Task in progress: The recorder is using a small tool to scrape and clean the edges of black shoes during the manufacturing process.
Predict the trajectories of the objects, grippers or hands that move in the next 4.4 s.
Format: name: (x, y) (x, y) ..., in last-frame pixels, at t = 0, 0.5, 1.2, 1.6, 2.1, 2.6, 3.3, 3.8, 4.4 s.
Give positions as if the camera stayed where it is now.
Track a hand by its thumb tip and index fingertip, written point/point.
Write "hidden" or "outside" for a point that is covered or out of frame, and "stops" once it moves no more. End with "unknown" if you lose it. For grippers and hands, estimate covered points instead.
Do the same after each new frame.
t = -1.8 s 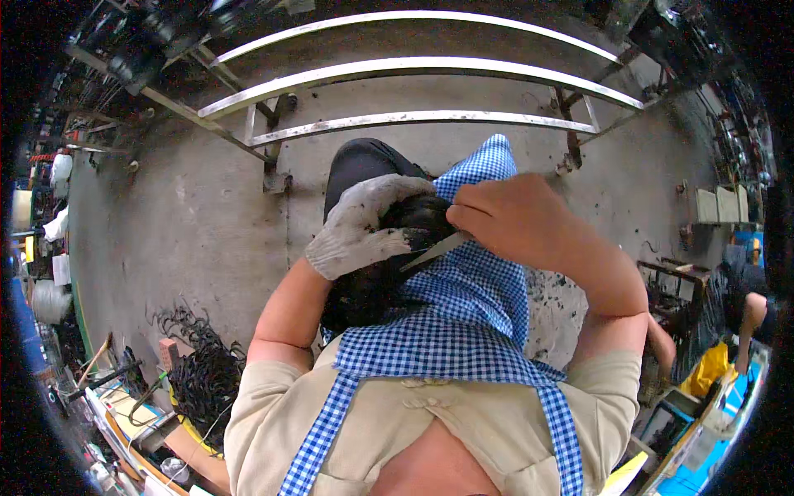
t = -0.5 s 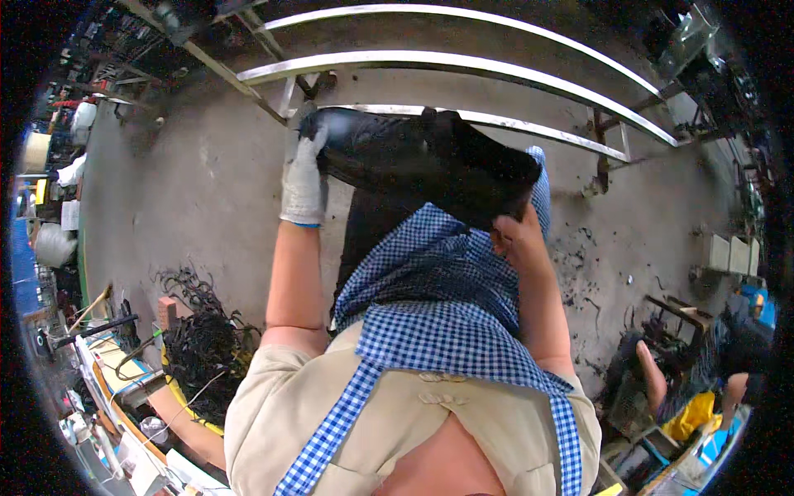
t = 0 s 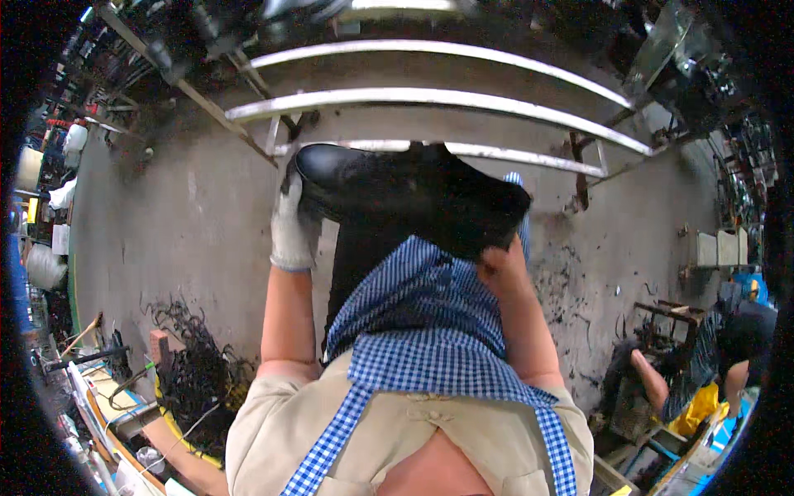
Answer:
small trimming knife: hidden hidden hidden hidden (446, 308) (474, 266) (489, 255) (462, 273) (473, 274)
black leather shoe: (416, 196) outside outside stops
black leather shoe: hidden outside outside (480, 124) (397, 215) (400, 271) (404, 283) (363, 218) (367, 230)
left hand: (290, 175)/(304, 158) (367, 214)/(371, 194) (381, 236)/(395, 211) (396, 215)/(403, 194) (378, 167)/(369, 139) (412, 241)/(421, 193) (421, 261)/(440, 221) (264, 164)/(308, 131) (259, 193)/(285, 160)
right hand: (486, 242)/(481, 221) (434, 73)/(508, 40) (515, 12)/outside (481, 239)/(508, 233) (438, 322)/(443, 310) (480, 245)/(463, 226) (481, 262)/(483, 242) (429, 291)/(438, 225) (444, 287)/(438, 235)

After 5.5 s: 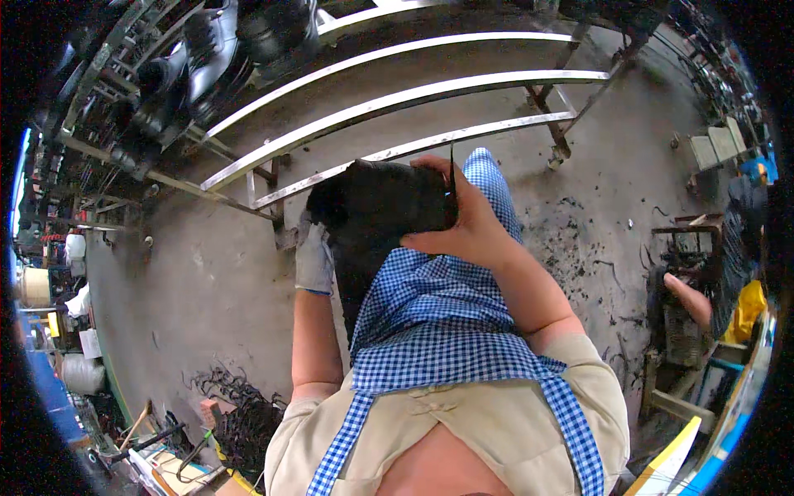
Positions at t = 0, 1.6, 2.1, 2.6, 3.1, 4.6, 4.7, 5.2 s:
small trimming knife: (452, 184) hidden hidden (420, 64) hidden (375, 282) (377, 278) (408, 214)
black leather shoe: (378, 211) (351, 212) (427, 94) outside outside hidden hidden hidden
black leather lace-up shoe: (216, 60) (216, 60) (216, 60) (212, 56) (287, 179) (312, 243) (314, 241) (336, 248)
left hand: (318, 220)/(316, 203) (410, 291)/(411, 284) (249, 192)/(226, 169) (201, 100)/(212, 87) (334, 249)/(333, 221) (360, 280)/(356, 247) (365, 278)/(364, 246) (358, 273)/(349, 243)
right hand: (407, 247)/(417, 166) (432, 235)/(420, 219) (504, 163)/(461, 148) (432, 17)/(403, 34) (335, 216)/(340, 178) (384, 251)/(375, 240) (388, 245)/(379, 235) (397, 230)/(392, 209)

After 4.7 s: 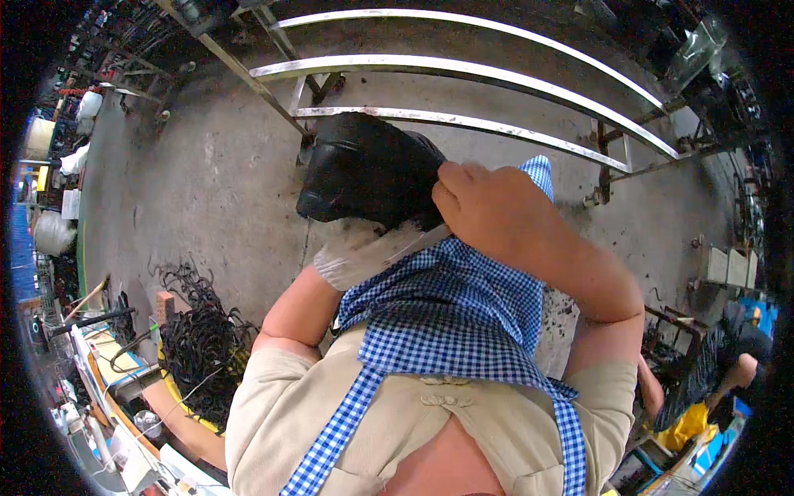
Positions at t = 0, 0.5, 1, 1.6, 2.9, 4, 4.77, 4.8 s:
small trimming knife: (429, 238) (491, 189) (418, 196) (404, 185) (396, 177) (414, 180) (436, 186) (448, 182)
black leather lace-up shoe: (372, 171) (394, 188) (353, 182) (345, 187) (340, 188) (347, 188) (356, 188) (363, 186)
left hand: (412, 232)/(420, 198) (407, 224)/(406, 189) (337, 240)/(369, 200) (352, 244)/(366, 209) (353, 246)/(368, 204) (342, 244)/(375, 202) (355, 226)/(364, 186) (359, 217)/(355, 178)
right hand: (456, 210)/(451, 196) (472, 199)/(478, 176) (452, 211)/(422, 189) (447, 205)/(409, 185) (435, 201)/(399, 183) (442, 206)/(418, 179) (461, 205)/(444, 164) (460, 207)/(447, 158)

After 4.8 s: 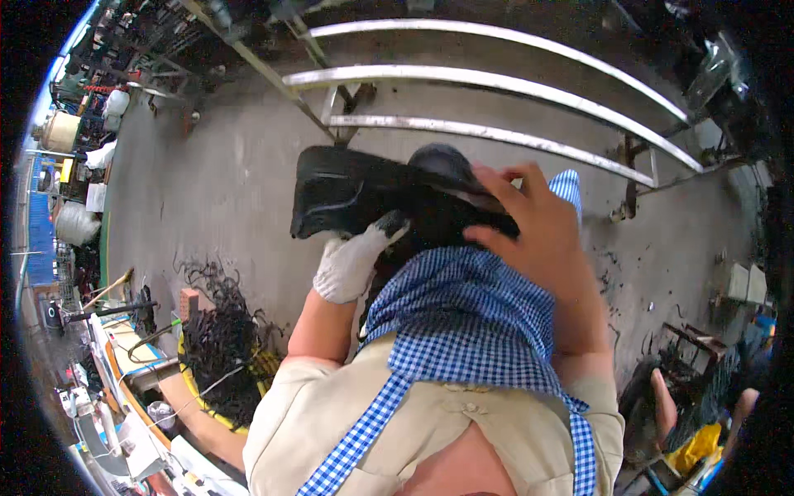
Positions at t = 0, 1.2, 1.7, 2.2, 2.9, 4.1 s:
small trimming knife: (479, 201) (453, 67) (519, 175) (547, 175) (582, 176) hidden
black leather lace-up shoe: (395, 201) outside stops
black leather shoe: hidden (637, 2) (637, 2) (637, 2) (637, 2) (532, 220)
left hand: (390, 232)/(387, 193) (486, 272)/(520, 169) (647, 333)/(670, 287) (668, 371)/(684, 349) (496, 457)/(550, 463) (457, 188)/(462, 156)
right hand: (489, 226)/(478, 178) (410, 79)/(405, 74) (488, 173)/(484, 169) (504, 180)/(498, 174) (553, 167)/(550, 163) (550, 276)/(573, 246)

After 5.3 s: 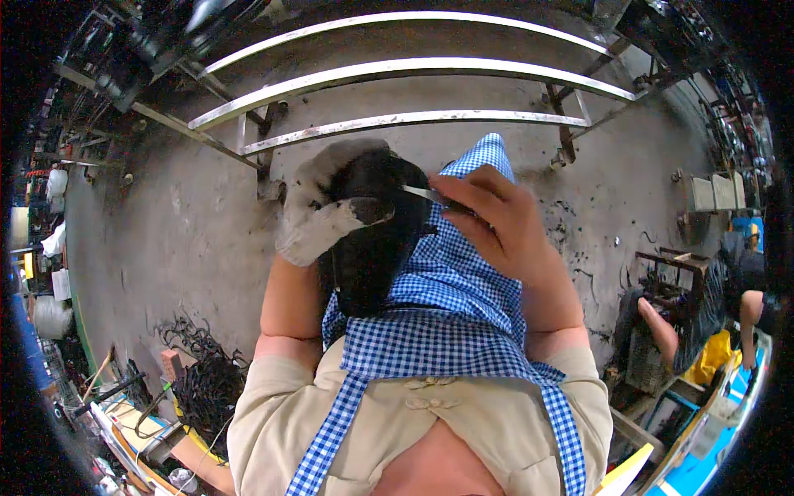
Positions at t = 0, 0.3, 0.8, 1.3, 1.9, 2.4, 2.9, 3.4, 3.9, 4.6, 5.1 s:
small trimming knife: (434, 196) (410, 195) (406, 193) (409, 205) (414, 204) (410, 202) (437, 198) (416, 204) (398, 209) (406, 209) (388, 211)
black leather shoe: (378, 236) (379, 243) (374, 248) (369, 253) (374, 256) (372, 254) (342, 260) (342, 261) (347, 266) (346, 268) (342, 270)
left hand: (383, 209)/(374, 150) (394, 221)/(389, 160) (389, 227)/(384, 169) (382, 233)/(374, 173) (389, 239)/(392, 177) (394, 236)/(391, 180) (358, 216)/(358, 184) (354, 217)/(358, 184) (363, 229)/(367, 189) (358, 234)/(363, 192) (358, 234)/(357, 193)
right hand: (450, 218)/(436, 179) (454, 220)/(420, 190) (456, 219)/(414, 193) (461, 224)/(419, 206) (459, 229)/(421, 206) (452, 229)/(418, 202) (433, 213)/(429, 187) (412, 221)/(401, 193) (441, 224)/(404, 203) (439, 227)/(412, 201) (431, 230)/(398, 208)

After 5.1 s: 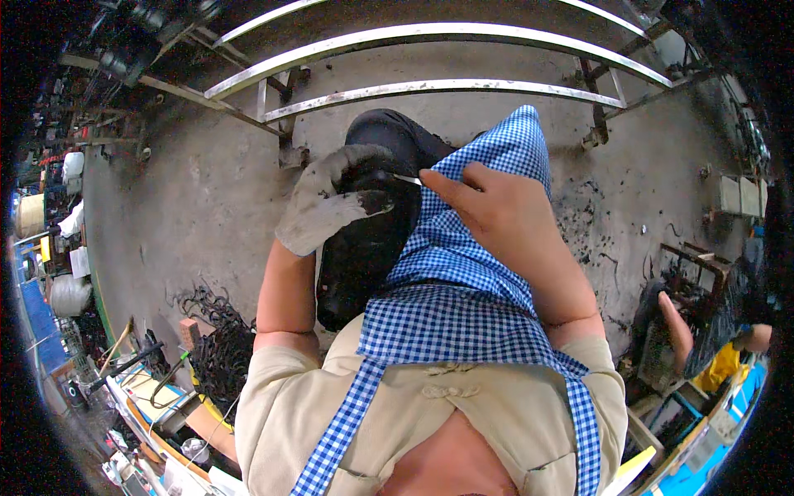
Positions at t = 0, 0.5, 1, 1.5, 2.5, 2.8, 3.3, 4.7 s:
small trimming knife: (418, 181) (421, 178) (441, 179) (467, 205) (545, 138) (564, 151) (591, 170) outside
black leather shoe: (366, 244) (366, 242) (334, 201) (360, 182) (434, 138) (450, 141) (485, 151) outside
left hand: (384, 205)/(384, 160) (382, 204)/(382, 161) (284, 154)/(281, 131) (260, 155)/(299, 127) (337, 173)/(334, 153) (319, 123)/(353, 118) (371, 157)/(379, 132) (382, 181)/(382, 161)
right hand: (464, 204)/(429, 178) (459, 202)/(431, 173) (437, 201)/(439, 143) (441, 236)/(445, 166) (525, 152)/(520, 134) (539, 179)/(531, 147) (563, 200)/(567, 148) unknown

